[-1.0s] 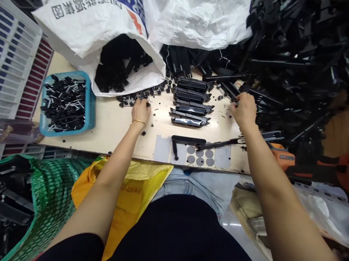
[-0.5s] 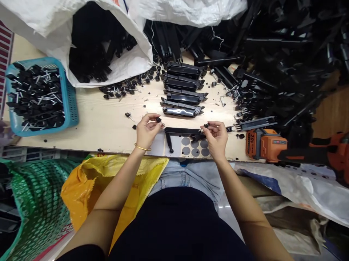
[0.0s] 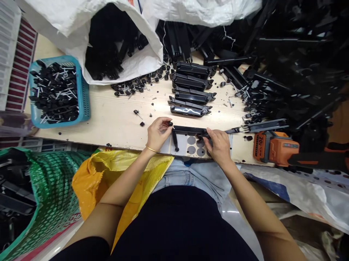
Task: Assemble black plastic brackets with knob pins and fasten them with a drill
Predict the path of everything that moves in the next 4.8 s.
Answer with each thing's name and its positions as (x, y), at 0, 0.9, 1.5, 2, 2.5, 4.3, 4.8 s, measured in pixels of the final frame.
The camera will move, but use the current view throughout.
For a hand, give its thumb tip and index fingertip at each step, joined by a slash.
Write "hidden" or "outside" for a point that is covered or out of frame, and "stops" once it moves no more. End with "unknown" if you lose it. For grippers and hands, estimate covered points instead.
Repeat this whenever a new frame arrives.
black folding bracket: (190, 131) (190, 130) (188, 128) (188, 130) (198, 130) (200, 151) (185, 136)
black folding bracket: (189, 109) (189, 109) (189, 109) (189, 109) (189, 109) (189, 109) (187, 125)
black folding bracket: (191, 83) (191, 83) (191, 83) (191, 83) (191, 83) (191, 83) (190, 97)
black folding bracket: (193, 70) (193, 70) (193, 70) (193, 70) (193, 70) (193, 70) (194, 81)
left hand: (172, 126)/(171, 120) (164, 128)/(175, 123) (177, 145)/(167, 129) (176, 136)/(174, 131) (194, 147)/(192, 122) (210, 158)/(210, 140) (205, 139)/(202, 120)
right hand: (205, 138)/(205, 128) (207, 141)/(206, 128) (183, 132)/(172, 122) (185, 136)/(173, 125) (204, 137)/(202, 126) (194, 117)/(192, 110) (187, 85)/(186, 78)

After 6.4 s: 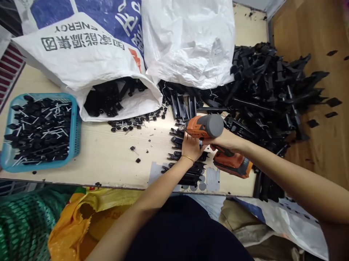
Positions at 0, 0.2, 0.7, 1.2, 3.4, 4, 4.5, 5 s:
orange cordless drill: (218, 144) (216, 139) (218, 146) (212, 155) hidden (248, 153) (254, 163) (245, 168)
left hand: (207, 144)/(197, 132) (206, 144)/(197, 135) (204, 144)/(199, 142) (202, 147)/(200, 142) (197, 180)/(195, 162) (196, 135)/(195, 122) (196, 134)/(193, 122) (197, 137)/(194, 123)
right hand: (202, 143)/(205, 139) (201, 138)/(196, 133) (197, 149)/(195, 144) (193, 158)/(191, 152) unknown

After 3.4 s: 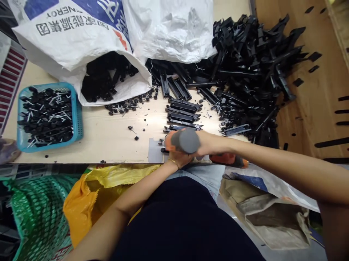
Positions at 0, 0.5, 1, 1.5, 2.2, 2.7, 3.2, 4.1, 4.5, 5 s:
orange cordless drill: hidden (234, 100) (239, 109) (233, 119) (235, 135) (232, 150) (236, 173) (303, 168) (284, 149) (292, 153)
black folding bracket: (179, 147) (179, 147) (179, 147) (179, 147) (179, 147) hidden hidden (176, 155) (177, 152) (177, 152)
left hand: (194, 148)/(190, 133) (188, 108)/(186, 97) (188, 108)/(184, 97) (190, 110)/(186, 98) (188, 120)/(188, 107) (186, 133)/(187, 120) (185, 141)/(185, 128) (192, 155)/(188, 153) stops

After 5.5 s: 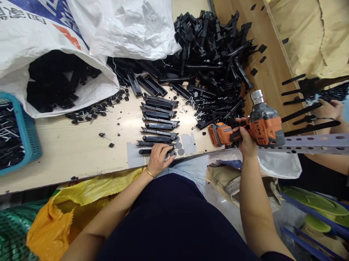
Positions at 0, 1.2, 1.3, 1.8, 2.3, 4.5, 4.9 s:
orange cordless drill: (248, 130) (240, 133) stops
black folding bracket: (156, 152) (153, 132) (152, 133) (138, 129) (148, 128) hidden hidden
black folding bracket: (159, 138) (162, 134) (161, 134) (149, 125) (156, 123) hidden hidden
black folding bracket: (160, 126) (157, 115) (156, 116) (158, 117) (164, 124) hidden hidden
black folding bracket: (158, 115) (157, 107) (156, 107) (156, 112) (163, 128) hidden hidden
black folding bracket: (159, 104) (162, 99) (161, 99) (161, 107) (166, 122) hidden hidden
left hand: (174, 155)/(172, 150) (153, 134)/(160, 144) (155, 135)/(158, 144) (142, 124)/(137, 127) (152, 125)/(153, 123) (83, 123)/(82, 116) (67, 86)/(49, 82)
right hand: (240, 127)/(240, 123) (160, 104)/(165, 104) (161, 105)/(166, 105) (156, 110)/(158, 111) (159, 116)/(159, 122) (161, 141)/(161, 137) (164, 136)/(162, 134)

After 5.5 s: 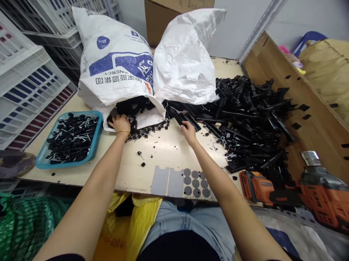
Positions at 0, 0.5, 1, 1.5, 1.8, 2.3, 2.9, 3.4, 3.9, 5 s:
black plastic channel piece: (191, 122) (199, 164) (192, 163) (196, 173) (194, 172) (191, 174) (192, 173) (192, 173) (191, 174) (183, 171)
short black plastic arm: hidden hidden (173, 168) (173, 169) (178, 168) (186, 171) (187, 171) (186, 171) hidden (176, 163)
left hand: (127, 118)/(127, 119) (121, 118)/(120, 113) (176, 165)/(179, 160) (176, 171)/(174, 164) (181, 169)/(177, 161) (185, 174)/(185, 166) (186, 172)/(185, 165) (186, 170)/(185, 164) (188, 170)/(188, 165) (174, 165)/(176, 158)
right hand: (181, 126)/(180, 122) (205, 180)/(203, 175) (190, 167)/(196, 164) (195, 180)/(197, 164) (191, 176)/(193, 164) (191, 178)/(190, 166) (191, 178)/(189, 166) (190, 179)/(188, 165) (191, 179)/(188, 164) (199, 168)/(198, 160)

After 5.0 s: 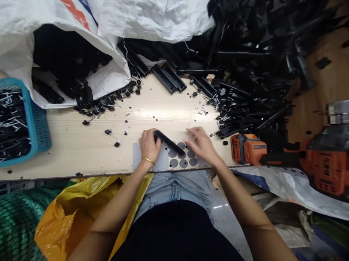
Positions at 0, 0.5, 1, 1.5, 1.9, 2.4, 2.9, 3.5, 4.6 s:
black plastic channel piece: (169, 143) (164, 140) (154, 142) (167, 140) (174, 149) (174, 154) (173, 154) (173, 157) (181, 161)
short black plastic arm: (155, 138) (151, 145) (147, 153) (153, 156) (179, 179) (179, 186) (181, 185) (179, 188) (181, 192)
long black forked arm: hidden hidden (187, 136) (203, 130) (198, 127) (194, 131) (194, 134) (194, 134) (200, 139)
left hand: (157, 138)/(158, 130) (167, 140)/(172, 136) (175, 134)/(180, 134) (166, 143)/(169, 134) (176, 154)/(176, 145) (177, 161)/(175, 147) (175, 162)/(172, 148) (173, 163)/(170, 149) (177, 166)/(179, 153)
right hand: (186, 139)/(185, 130) (223, 77)/(230, 82) (196, 142)/(191, 141) (190, 138)/(188, 136) (185, 133)/(186, 138) (183, 139)/(183, 145) (181, 140)/(183, 147) (181, 140)/(184, 147) (184, 143)/(186, 151)

